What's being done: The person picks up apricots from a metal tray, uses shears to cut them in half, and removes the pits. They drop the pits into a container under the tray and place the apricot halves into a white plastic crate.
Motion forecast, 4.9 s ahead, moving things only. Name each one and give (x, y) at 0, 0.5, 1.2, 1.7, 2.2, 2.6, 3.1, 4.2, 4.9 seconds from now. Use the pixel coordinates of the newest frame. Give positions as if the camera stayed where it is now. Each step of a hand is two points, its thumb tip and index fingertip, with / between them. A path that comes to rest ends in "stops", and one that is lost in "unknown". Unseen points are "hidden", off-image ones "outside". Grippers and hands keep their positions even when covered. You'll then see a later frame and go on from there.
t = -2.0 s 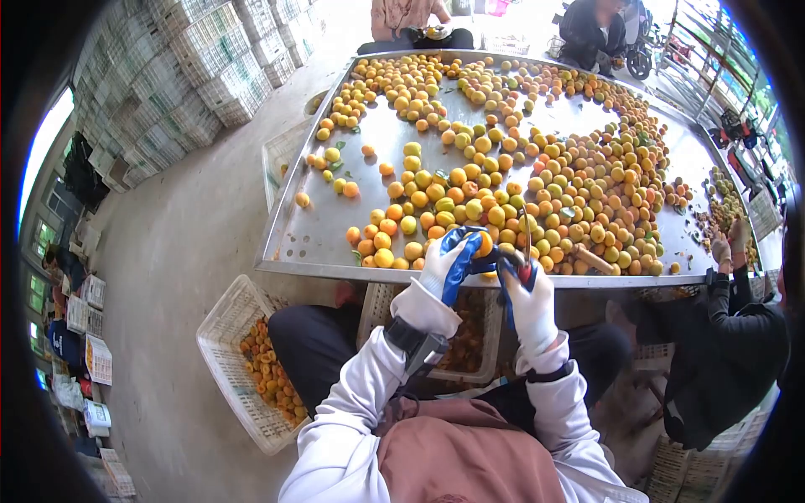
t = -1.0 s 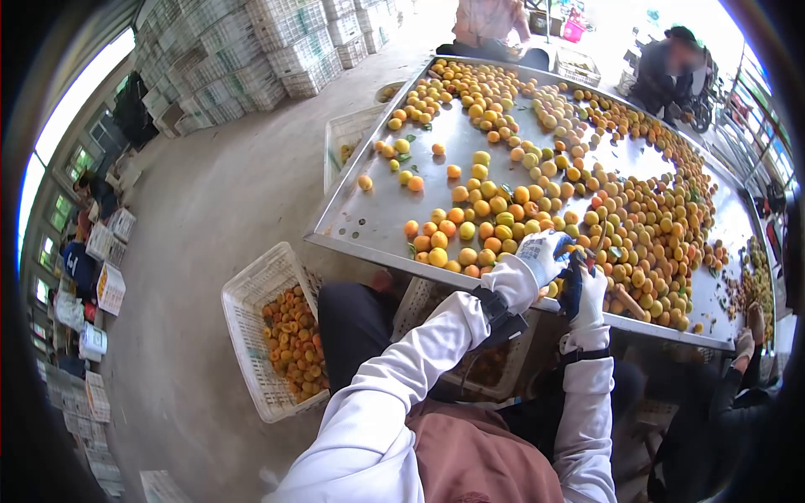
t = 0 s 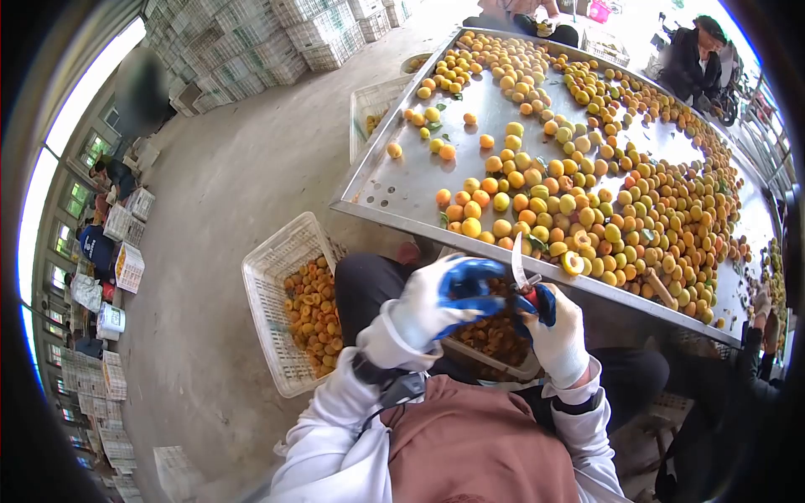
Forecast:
red-handled curved knife: (523, 280) (510, 297) (683, 450) (673, 479) (684, 473) (691, 474) (682, 487) (670, 489) (537, 322)
left hand: (490, 307)/(492, 271) (499, 284)/(495, 277) (392, 208)/(397, 208) stops
right hand: (522, 314)/(526, 296) (513, 326)/(516, 305) (647, 450)/(657, 413) (641, 474)/(644, 446) (648, 469)/(650, 451) (655, 476)/(653, 462) (633, 480)/(640, 468) (627, 491)/(644, 477) (538, 341)/(540, 328)

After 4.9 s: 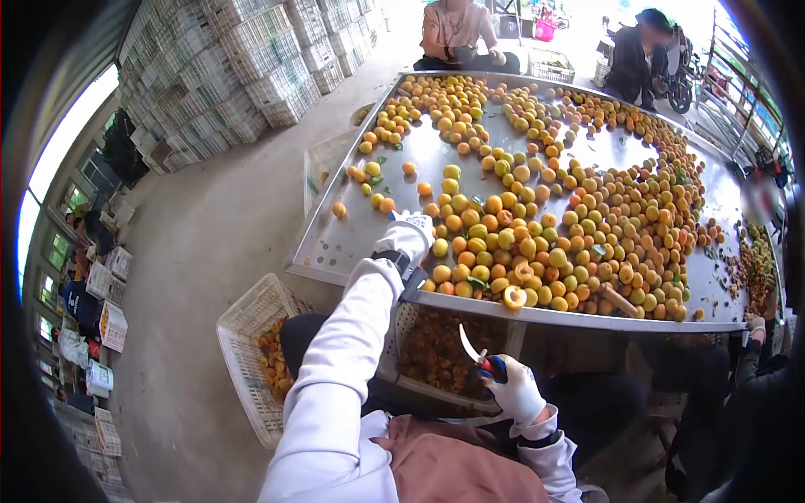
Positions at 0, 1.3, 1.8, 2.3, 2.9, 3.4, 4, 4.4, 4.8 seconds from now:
red-handled curved knife: (481, 360) (461, 336) (466, 323) (470, 323) (476, 333) (484, 331) (479, 346) (511, 324) (498, 331)
yellow-orange apricot: hidden (427, 311) (457, 321) (459, 312) (450, 312) (458, 314) (460, 316) (463, 316) (471, 326)
left hand: (430, 237)/(424, 228) (433, 323)/(434, 281) (467, 325)/(472, 311) (441, 308)/(465, 301) (452, 320)/(448, 273) (455, 321)/(467, 298) (466, 319)/(466, 285) (463, 316)/(474, 299) (470, 331)/(480, 316)
right hand: (484, 378)/(485, 365) (449, 353)/(451, 347) (453, 346)/(447, 339) (462, 336)/(454, 336) (468, 347)/(470, 346) (477, 346)/(471, 341) (469, 356)/(460, 363) (486, 342)/(493, 327) (483, 344)/(487, 334)

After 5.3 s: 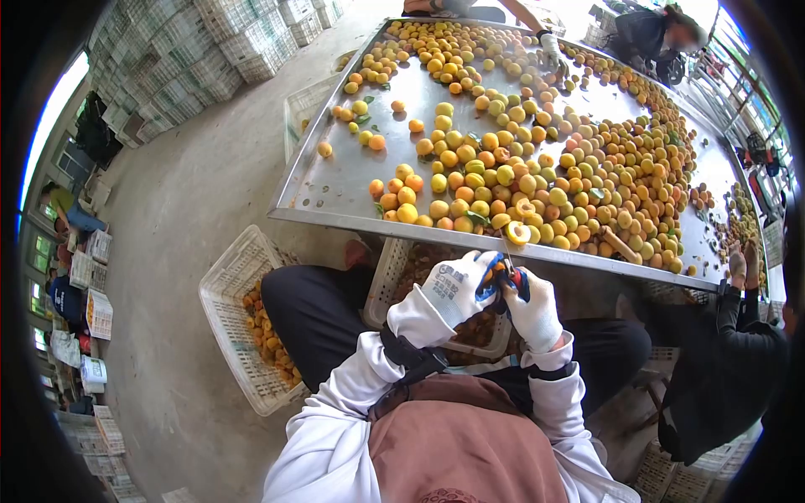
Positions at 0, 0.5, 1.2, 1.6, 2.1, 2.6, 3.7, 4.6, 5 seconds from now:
red-handled curved knife: (509, 268) (504, 283) (477, 290) (447, 276) (450, 264) (472, 273) (479, 261) (524, 245) (492, 245)
yellow-orange apricot: (498, 272) (487, 295) (453, 302) (347, 286) hidden hidden hidden hidden hidden
red-blushed apricot: (414, 182) (414, 182) (414, 182) (414, 182) (414, 182) hidden (475, 238) (464, 240) (472, 276)
left hand: (494, 286)/(498, 261) (488, 301)/(485, 290) (437, 300)/(450, 289) (350, 288)/(352, 270) (309, 229)/(297, 195) (418, 184)/(416, 169) (468, 237)/(479, 228) (470, 248)/(465, 225) (466, 259)/(476, 255)
right hand: (506, 283)/(505, 280) (493, 297)/(494, 301) (461, 302)/(464, 309) (435, 290)/(429, 298) (442, 280)/(443, 272) (466, 289)/(467, 276) (472, 281)/(465, 269) (503, 266)/(497, 255) (480, 263)/(471, 259)

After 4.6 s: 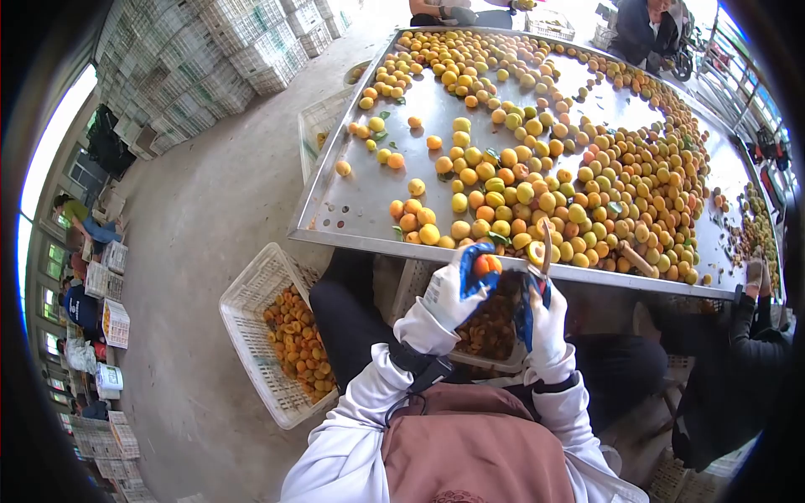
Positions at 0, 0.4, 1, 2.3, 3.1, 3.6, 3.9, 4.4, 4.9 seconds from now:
red-handled curved knife: (545, 268) (514, 270) (498, 282) (520, 244) (535, 269) (532, 283) (542, 285) (527, 286) (520, 294)
red-blushed apricot: (487, 265) (494, 300) (488, 298) (297, 310) hidden hidden hidden hidden hidden
orange apricot: hidden hidden hidden hidden hidden hidden hidden (503, 227) (494, 252)
left hand: (493, 274)/(487, 251) (489, 285)/(498, 279) (487, 284)/(493, 286) (284, 300)/(305, 299) (432, 216)/(425, 197) (465, 209)/(467, 189) (474, 205)/(477, 186) (499, 248)/(504, 215) (492, 263)/(496, 234)
right hand: (524, 289)/(519, 278) (503, 288)/(493, 283) (485, 310)/(492, 286) (512, 256)/(522, 242) (527, 282)/(532, 270) (526, 298)/(533, 283) (535, 301)/(543, 286) (523, 307)/(521, 290) (514, 314)/(512, 297)

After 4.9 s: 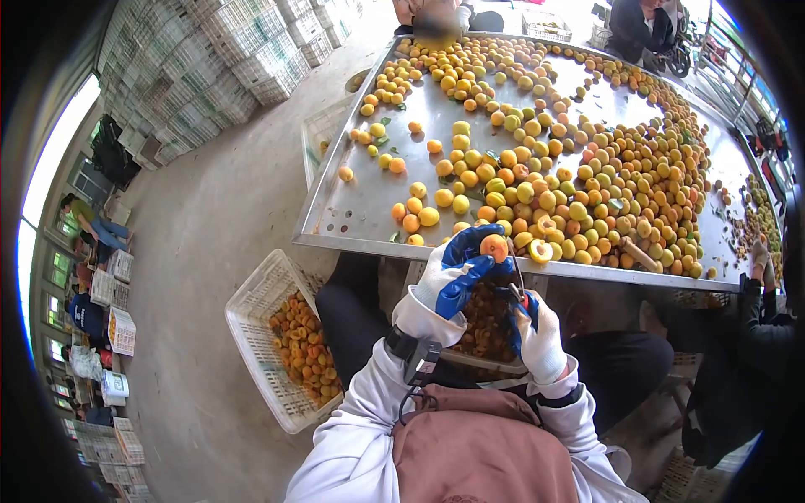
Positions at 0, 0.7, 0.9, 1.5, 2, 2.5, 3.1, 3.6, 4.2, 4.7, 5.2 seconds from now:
red-handled curved knife: (522, 290) (517, 300) (522, 295) (527, 298) (525, 306) (535, 296) (529, 294) (535, 277) (530, 250) (485, 263) (462, 256)
orange apricot: (493, 248) (500, 262) (514, 274) (519, 274) (517, 278) (508, 278) (506, 326) (496, 288) (457, 290) (444, 291) (448, 299)
left hand: (491, 258)/(495, 230) (501, 272)/(506, 252) (515, 279)/(521, 266) (523, 275)/(527, 256) (528, 278)/(526, 275) (512, 282)/(515, 270) (520, 342)/(518, 309) (480, 272)/(499, 274) (437, 250)/(468, 263) (432, 262)/(454, 284) (422, 277)/(438, 290)
right hand: (516, 311)/(513, 294) (506, 318)/(504, 308) (510, 312)/(509, 299) (513, 314)/(507, 309) (510, 315)/(504, 309) (520, 313)/(511, 309) (519, 311)/(504, 316) (502, 291)/(509, 279) (502, 252)/(490, 254) (458, 258)/(455, 255) (455, 244)/(443, 265)

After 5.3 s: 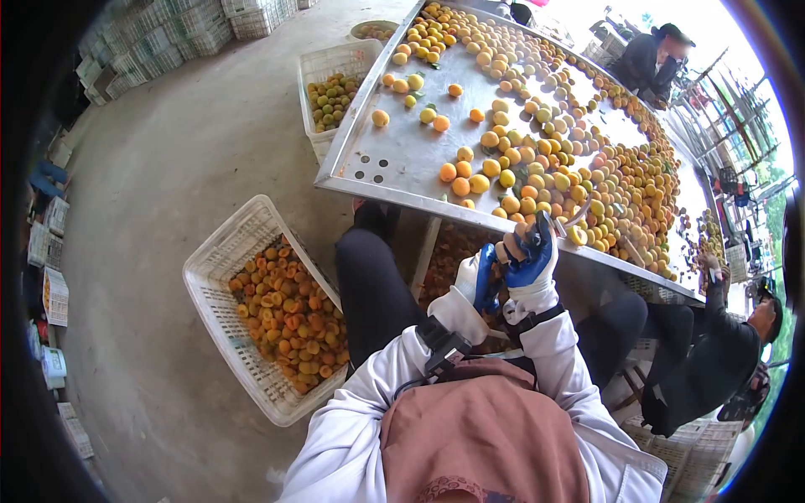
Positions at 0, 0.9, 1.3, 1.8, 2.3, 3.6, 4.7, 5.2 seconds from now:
red-handled curved knife: (560, 229) (591, 265) (588, 254) (555, 268) (549, 265) (562, 283) (537, 297) (553, 282)
orange apricot: (518, 271) (522, 285) (521, 274) (521, 262) (529, 267) (536, 261) hidden hidden
orange apricot: (448, 172) (448, 172) (448, 172) (448, 172) (448, 172) (448, 172) hidden (544, 223)
left hand: (487, 240)/(501, 251) (515, 254)/(528, 264) (518, 266)/(529, 265) (518, 240)/(523, 250) (534, 269)/(528, 250) (535, 255)/(536, 260) (454, 175)/(450, 164) (552, 237)/(546, 211)
right hand: (548, 217)/(538, 235) (570, 255)/(562, 255) (572, 245)/(566, 257) (541, 270)/(538, 270) (533, 275)/(533, 267) (546, 292)/(552, 286) (538, 310)/(539, 301) (551, 302)/(552, 286)

